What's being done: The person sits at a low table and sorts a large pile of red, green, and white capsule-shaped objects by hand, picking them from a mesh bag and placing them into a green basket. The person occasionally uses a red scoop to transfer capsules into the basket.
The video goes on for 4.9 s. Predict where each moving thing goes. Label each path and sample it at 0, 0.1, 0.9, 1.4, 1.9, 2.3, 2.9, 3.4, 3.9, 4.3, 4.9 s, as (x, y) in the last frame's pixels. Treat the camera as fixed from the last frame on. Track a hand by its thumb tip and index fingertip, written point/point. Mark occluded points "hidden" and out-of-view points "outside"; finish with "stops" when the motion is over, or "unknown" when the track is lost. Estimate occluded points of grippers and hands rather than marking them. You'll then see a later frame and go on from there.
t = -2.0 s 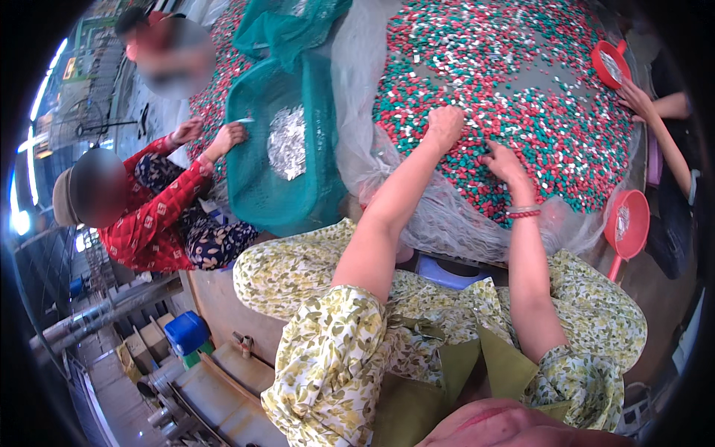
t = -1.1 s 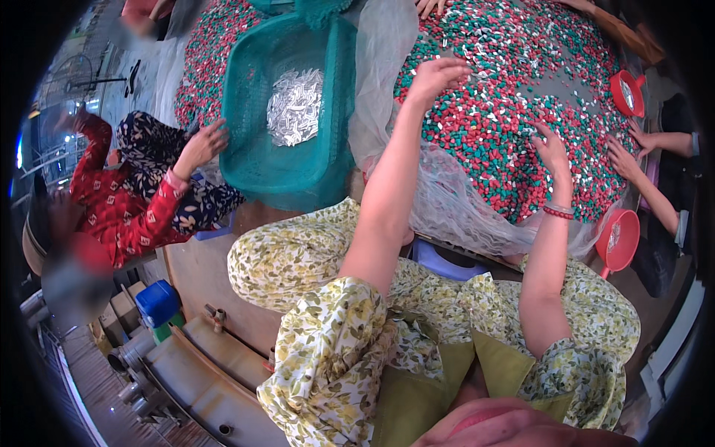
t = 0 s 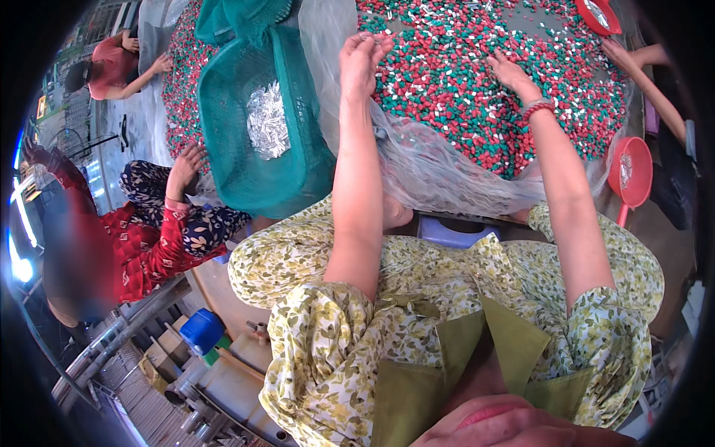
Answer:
left hand: (373, 36)/(376, 35) (367, 31)/(375, 34) (517, 133)/(518, 115) (409, 84)/(412, 78) (486, 122)/(482, 105) (423, 44)/(407, 39) (439, 45)/(444, 28) (446, 68)/(468, 59) (443, 77)/(451, 64) (456, 108)/(444, 104) (428, 72)/(432, 77)
right hand: (490, 58)/(496, 50) (507, 60)/(512, 55) (551, 75)/(548, 71) (455, 105)/(446, 92) (545, 48)/(539, 38) (515, 26)/(521, 14) (484, 40)/(475, 19) (501, 77)/(492, 72) (516, 88)/(525, 60) (513, 90)/(503, 75) (475, 101)/(476, 88)

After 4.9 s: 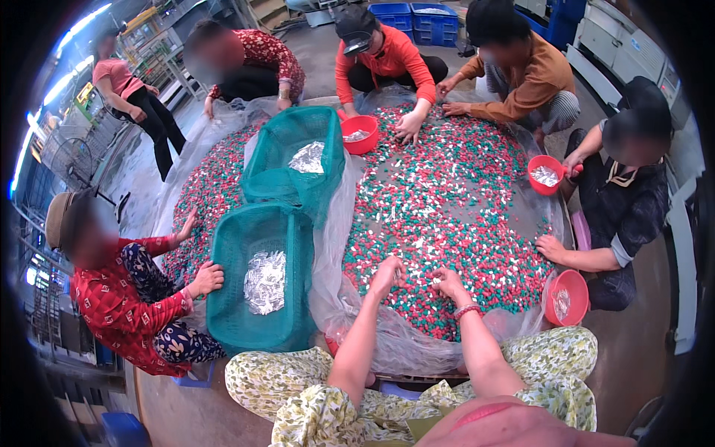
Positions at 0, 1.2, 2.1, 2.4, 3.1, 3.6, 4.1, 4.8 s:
left hand: (399, 262)/(401, 266) (406, 253)/(427, 250) (308, 258)/(318, 241) (440, 307)/(452, 287) (411, 275)/(417, 272) (416, 276)/(414, 267) (427, 276)/(423, 277) (275, 245)/(281, 237)
right hand: (434, 284)/(435, 273) (416, 260)/(415, 251) (431, 264)/(424, 250) (454, 267)/(450, 250) (442, 278)/(439, 268) (440, 270)/(437, 262) (439, 273)/(435, 265) (413, 307)/(394, 300)

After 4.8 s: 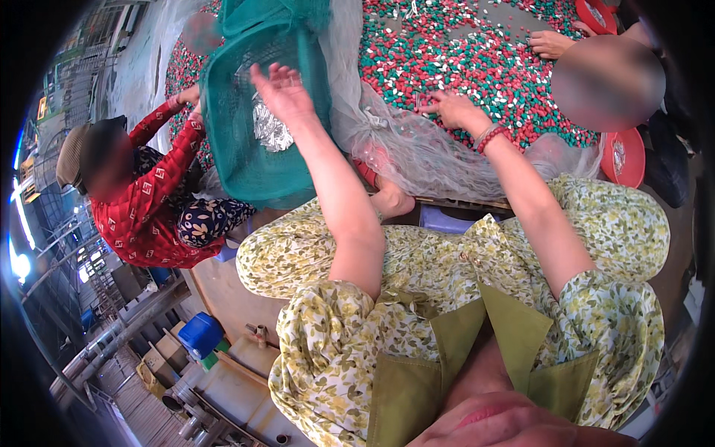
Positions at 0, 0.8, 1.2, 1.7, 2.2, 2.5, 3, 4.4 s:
left hand: (261, 75)/(267, 65) (426, 112)/(414, 99) (437, 103)/(424, 95) (423, 89)/(417, 88) (395, 62)/(395, 64) (286, 108)/(293, 85) (326, 69)/(362, 46) (459, 69)/(467, 52)
right hand: (448, 119)/(424, 112) (522, 72)/(512, 60) (497, 78)/(495, 62) (491, 86)/(486, 76) (491, 62)/(482, 49) (485, 63)/(476, 52) (493, 63)/(490, 52) (472, 62)/(468, 51)

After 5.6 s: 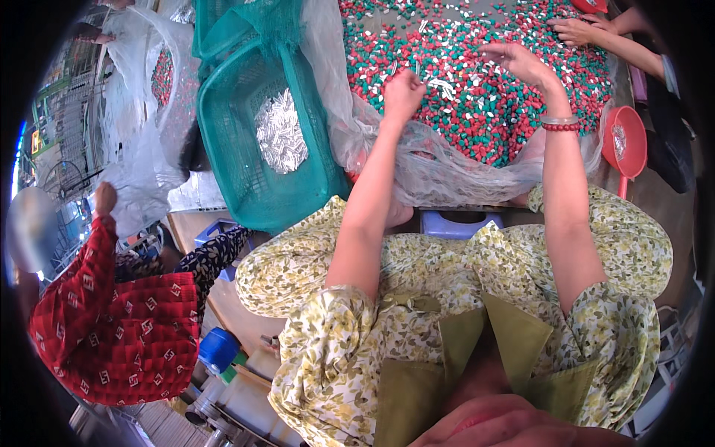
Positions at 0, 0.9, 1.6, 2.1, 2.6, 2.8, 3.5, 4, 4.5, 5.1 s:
handful of small silver pins: (420, 80) (430, 71) (437, 79) hidden hidden hidden hidden (440, 92) (236, 129) hidden
left hand: (419, 87)/(412, 83) (439, 75)/(431, 78) (446, 89)/(443, 84) (414, 85)/(417, 89) (400, 72)/(383, 71) (402, 63)/(400, 70) (443, 94)/(442, 93) (414, 76)/(442, 73) (232, 119)/(219, 99) (411, 29)/(407, 21)
right hand: (499, 63)/(477, 47) (509, 39)/(502, 31) (491, 35)/(482, 40) (421, 60)/(407, 56) (458, 43)/(457, 41) (487, 37)/(480, 33) (495, 34)/(488, 29) (426, 69)/(413, 63) (470, 20)/(456, 12) (506, 28)/(499, 12)

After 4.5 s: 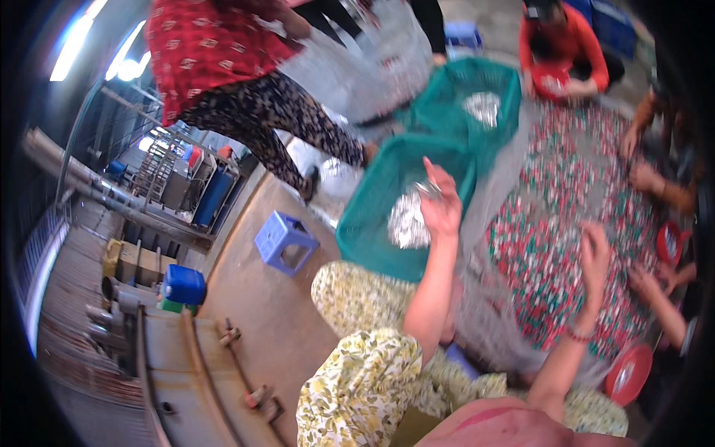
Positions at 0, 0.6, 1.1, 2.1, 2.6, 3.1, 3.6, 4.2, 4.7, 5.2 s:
pile of red, green and white capsules: (570, 229) (570, 229) (570, 229) (570, 229) (570, 229) (570, 229) (569, 258) (575, 252) (576, 249) (585, 228)
left hand: (429, 182)/(436, 164) (553, 220)/(554, 212) (558, 201)/(556, 200) (564, 236)/(560, 233) (576, 252)/(577, 250) (578, 247)/(574, 240) (522, 173)/(521, 178) (411, 217)/(403, 210) (551, 192)/(555, 189) (563, 199)/(565, 193)
right hand: (589, 238)/(586, 228) (606, 255)/(609, 241) (557, 229)/(560, 227) (583, 255)/(586, 251) (580, 273)/(584, 267) (538, 270)/(546, 260) (576, 244)/(581, 232) (572, 271)/(574, 250) (565, 257)/(563, 239) (578, 230)/(582, 212)

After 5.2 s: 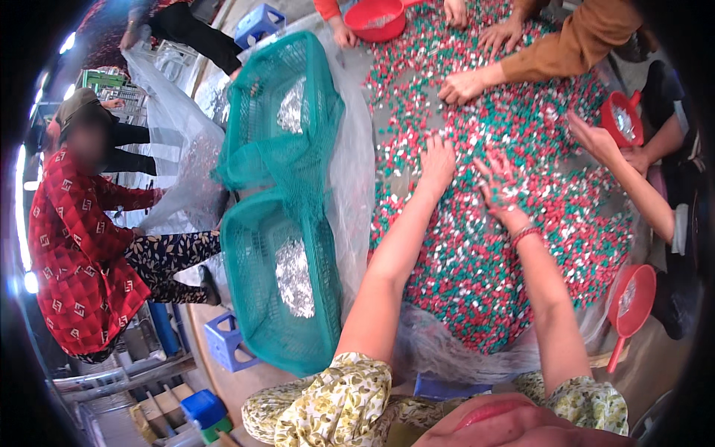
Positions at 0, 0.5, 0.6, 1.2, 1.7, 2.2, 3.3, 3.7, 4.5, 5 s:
translucent white mesh sheet: (422, 341) (422, 341) (422, 341) (422, 341) (422, 341) (422, 341) (422, 341) (412, 367) (382, 372) (385, 362)
pile of red, green and white capsules: (492, 179) (504, 165) (499, 168) (492, 210) (493, 217) (501, 191) (494, 261) (481, 278) (493, 276) (496, 240)
left hand: (445, 155)/(443, 146) (445, 163)/(440, 157) (441, 166)/(434, 162) (432, 196)/(424, 192) (446, 151)/(442, 147) (438, 190)/(436, 173) (439, 339)/(455, 316) (389, 372)/(408, 365) (358, 374)/(372, 367) (340, 412)/(361, 400)
right hand: (484, 184)/(477, 162) (470, 237)/(470, 214) (466, 244)/(464, 226) (498, 189)/(492, 177) (506, 186)/(492, 174) (494, 182)/(501, 160) (464, 332)/(448, 320) (475, 257)/(460, 244) (418, 331)/(398, 315) (455, 320)/(434, 316)

